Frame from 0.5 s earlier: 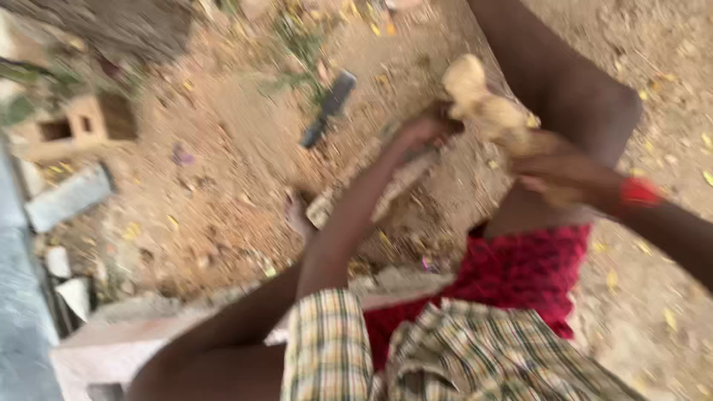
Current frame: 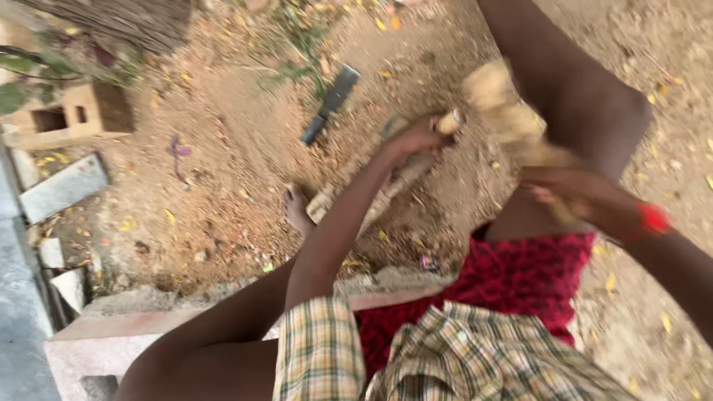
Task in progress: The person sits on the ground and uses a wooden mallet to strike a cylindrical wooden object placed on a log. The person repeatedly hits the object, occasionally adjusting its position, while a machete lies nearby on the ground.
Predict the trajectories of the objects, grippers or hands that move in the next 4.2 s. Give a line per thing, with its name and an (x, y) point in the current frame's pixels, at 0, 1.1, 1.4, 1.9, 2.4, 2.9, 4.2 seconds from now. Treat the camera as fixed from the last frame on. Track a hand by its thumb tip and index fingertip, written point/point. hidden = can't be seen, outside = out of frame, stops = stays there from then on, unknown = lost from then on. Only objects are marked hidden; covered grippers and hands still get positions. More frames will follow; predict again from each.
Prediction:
wooden mallet: (519, 134) (448, 148) (450, 154) (445, 162) (449, 162) (453, 156) (418, 133)
chisel with round wooden handle: (441, 128) (329, 181) (303, 104) (391, 109) (385, 119) (371, 130) (381, 130)
left hand: (454, 135)/(453, 109) (358, 190)/(366, 180) (335, 106)/(337, 78) (419, 116)/(420, 104) (398, 129)/(403, 114) (386, 140)/(385, 128) (401, 137)/(398, 119)
right hand: (590, 98)/(585, 97) (436, 184)/(440, 172) (441, 183)/(445, 177) (436, 187)/(444, 187) (437, 183)/(450, 184) (443, 176)/(454, 180) (418, 191)/(421, 151)

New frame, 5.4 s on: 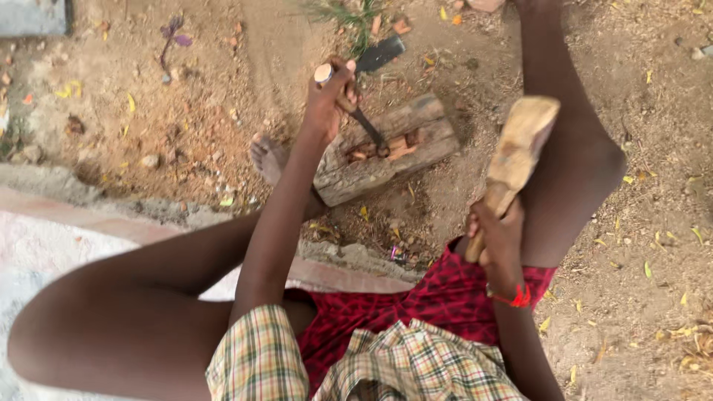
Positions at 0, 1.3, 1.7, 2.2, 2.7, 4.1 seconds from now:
wooden mallet: (514, 169) (484, 149) (428, 153) (498, 145) (615, 151) (512, 182)
chisel with round wooden handle: (351, 109) (381, 132) (404, 123) (428, 114) (453, 102) (350, 58)
left hand: (352, 70)/(352, 71) (410, 137)/(393, 136) (421, 140)/(421, 112) (445, 132)/(440, 95) (466, 123)/(462, 90) (355, 51)/(324, 26)
right hand: (473, 198)/(484, 189) (452, 199)/(469, 172) (438, 205)/(442, 175) (457, 216)/(465, 193) (484, 202)/(490, 184) (475, 221)/(486, 213)

